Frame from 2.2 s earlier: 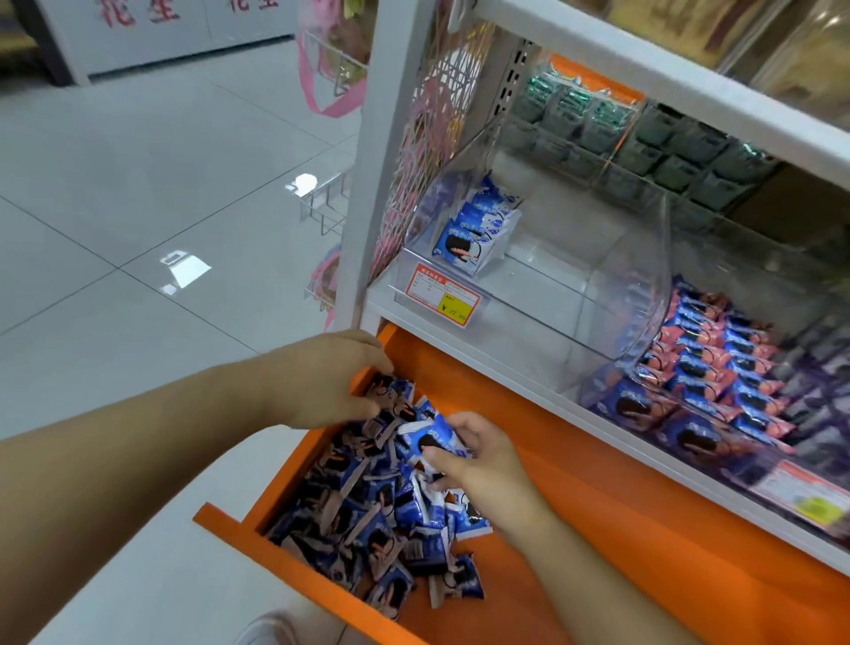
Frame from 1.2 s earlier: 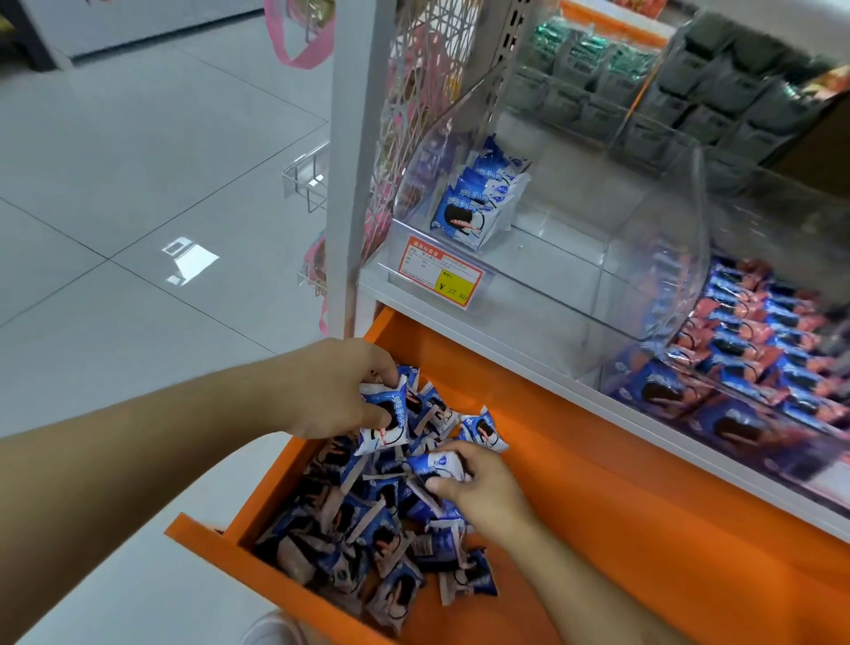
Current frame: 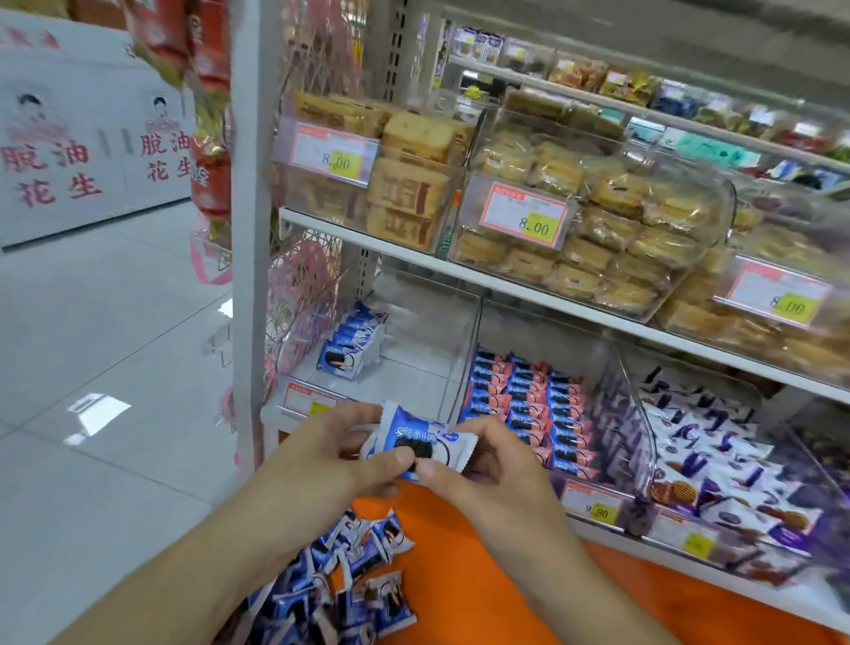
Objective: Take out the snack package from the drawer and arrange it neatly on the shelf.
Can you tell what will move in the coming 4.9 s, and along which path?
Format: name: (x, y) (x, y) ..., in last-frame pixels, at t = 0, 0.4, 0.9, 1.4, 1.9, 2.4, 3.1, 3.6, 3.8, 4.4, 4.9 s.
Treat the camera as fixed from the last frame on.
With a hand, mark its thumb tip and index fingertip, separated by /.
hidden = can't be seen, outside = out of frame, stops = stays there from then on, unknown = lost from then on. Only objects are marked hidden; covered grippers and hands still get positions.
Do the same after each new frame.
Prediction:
blue and white cookie packet: (381, 438) (407, 441) (348, 341) (335, 359) stops
blue and white cookie packet: (428, 443) (380, 442) (341, 356) (331, 373) stops
blue and white cookie packet: hidden hidden hidden hidden hidden hidden hidden (256, 571) (262, 572) (322, 510) (406, 446)
blue and white cookie packet: hidden hidden hidden hidden hidden hidden hidden hidden hidden (361, 490) (462, 488)
left hand: (414, 448)/(393, 403) (377, 442)/(389, 414) (299, 376)/(288, 308) (293, 373)/(283, 303) (294, 378)/(283, 308) (255, 454)/(269, 400) (205, 569)/(262, 473) (205, 566)/(265, 469) (204, 567)/(265, 469) (336, 458)/(355, 460) (400, 408)/(404, 416)
right hand: (420, 458)/(442, 434) (377, 462)/(392, 412) (341, 366)/(348, 339) (327, 385)/(336, 355) (330, 384)/(339, 351) (325, 434)/(324, 408) (230, 579)/(285, 507) (229, 611)/(261, 537) (245, 608)/(262, 550) (315, 545)/(346, 486) (455, 513)/(477, 472)

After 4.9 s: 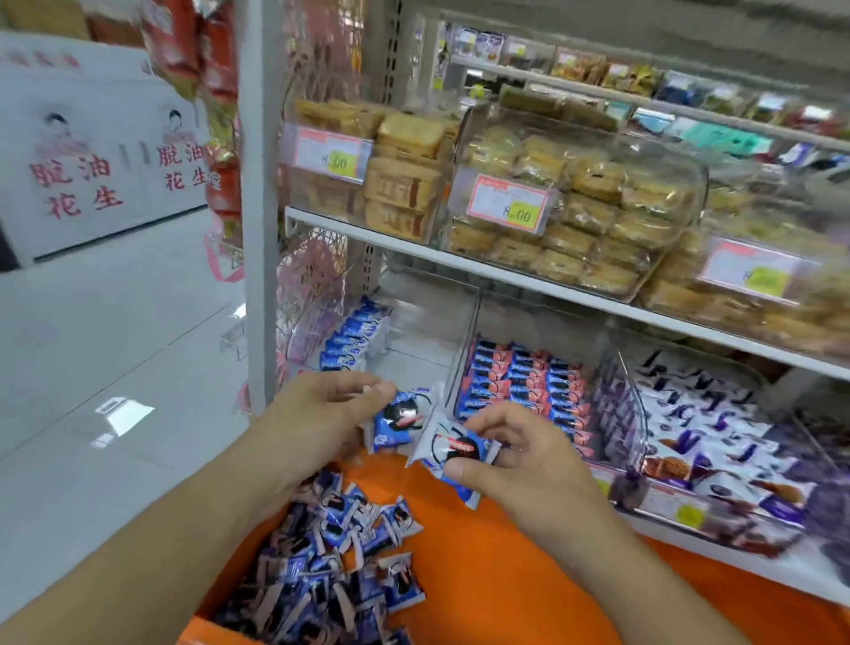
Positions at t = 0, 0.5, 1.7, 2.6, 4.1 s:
blue and white cookie packet: (401, 416) (432, 405) (440, 442) (350, 344) (334, 360)
blue and white cookie packet: (453, 453) (476, 424) (420, 406) (336, 353) (325, 368)
left hand: (395, 382)/(400, 391) (469, 414)/(459, 406) (431, 419)/(434, 403) (300, 357)/(296, 302) (301, 360)/(296, 302)
right hand: (446, 476)/(467, 440) (463, 443)/(486, 395) (442, 410)/(442, 386) (340, 358)/(346, 336) (335, 376)/(339, 364)

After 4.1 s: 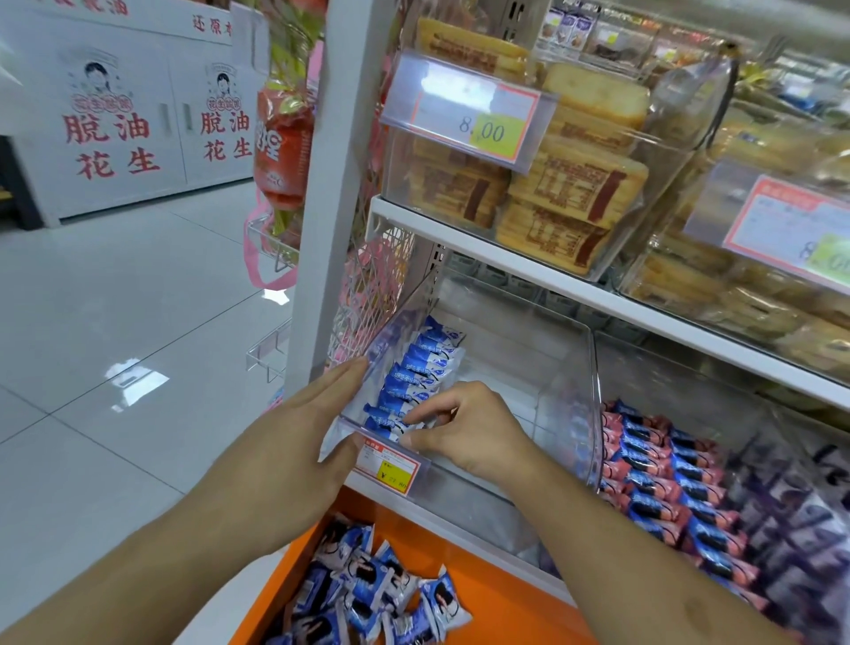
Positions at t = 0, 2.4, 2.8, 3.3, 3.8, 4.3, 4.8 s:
blue and white cookie packet: hidden (587, 642) outside (675, 633) outside (652, 613) outside
blue and white cookie packet: hidden outside outside outside outside outside (692, 644)
left hand: (365, 427)/(366, 339) outside/(556, 616) outside outside/(650, 608) outside outside outside/(693, 627)
right hand: (400, 439)/(405, 420) outside/(694, 589) outside outside outside/(817, 593) outside/(816, 606) outside

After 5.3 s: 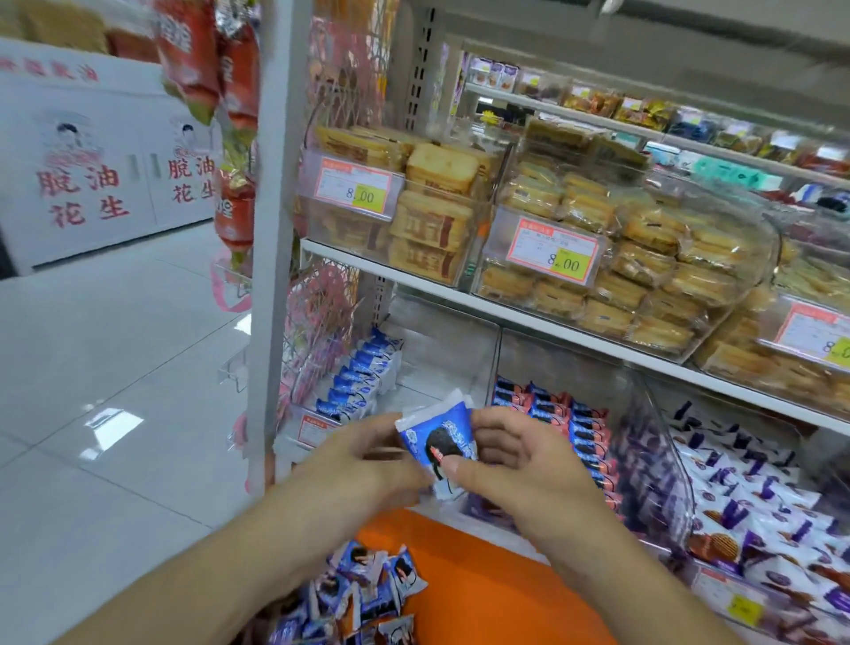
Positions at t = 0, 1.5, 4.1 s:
blue and white cookie packet: (452, 468) (408, 359) (429, 365)
blue and white cookie packet: (440, 440) (403, 367) (424, 378)
left hand: (442, 474)/(449, 429) (317, 392)/(311, 324) (443, 544)/(452, 490)
right hand: (441, 471)/(453, 427) (415, 371)/(416, 347) (496, 553)/(520, 489)

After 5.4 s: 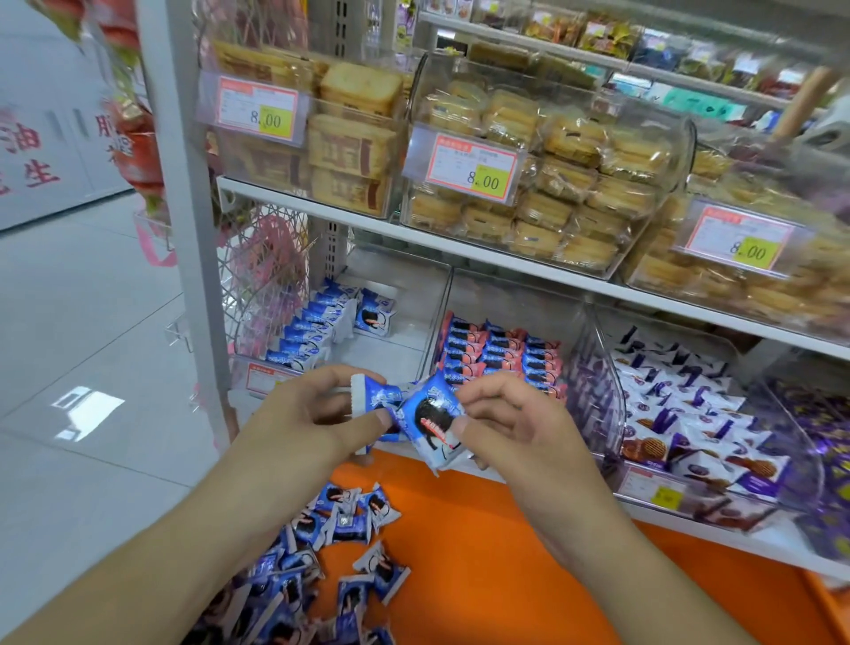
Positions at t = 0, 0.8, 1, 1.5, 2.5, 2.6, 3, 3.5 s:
blue and white cookie packet: (380, 407) (430, 450) (361, 391) (370, 306) (366, 315) stops
blue and white cookie packet: (434, 420) (399, 441) (383, 411) (365, 317) (359, 329) stops
left hand: (386, 417)/(389, 390) (402, 459)/(415, 408) (376, 424)/(379, 346) (270, 354)/(250, 277) (265, 352)/(255, 281) (265, 353)/(255, 282) (263, 360)/(250, 282) (225, 463)/(232, 379)
right hand: (457, 427)/(459, 408) (408, 458)/(416, 425) (375, 432)/(390, 385) (365, 326)/(372, 302) (354, 328)/(378, 301) (355, 330)/(374, 306) (358, 330)/(374, 300) (280, 501)/(276, 474)

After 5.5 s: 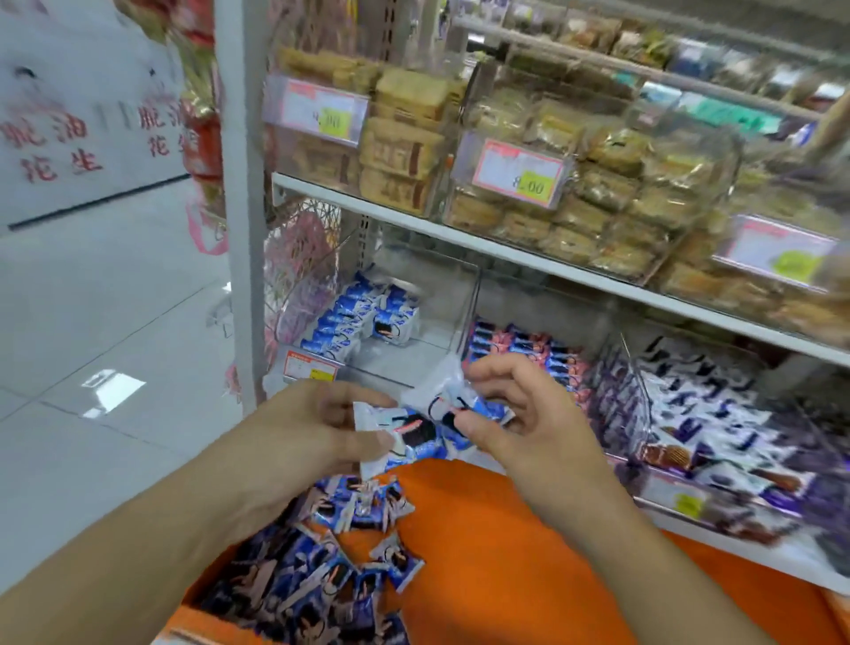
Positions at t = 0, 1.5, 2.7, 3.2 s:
blue and white cookie packet: (398, 438) (429, 401) (392, 293) (384, 326)
blue and white cookie packet: (458, 407) (477, 390) (378, 306) (380, 338)
left hand: (391, 451)/(399, 417) (435, 416)/(408, 388) (317, 335)/(316, 278) (302, 348)/(291, 273)
right hand: (457, 416)/(464, 382) (476, 402)/(491, 387) (381, 315)/(394, 294) (381, 343)/(382, 321)

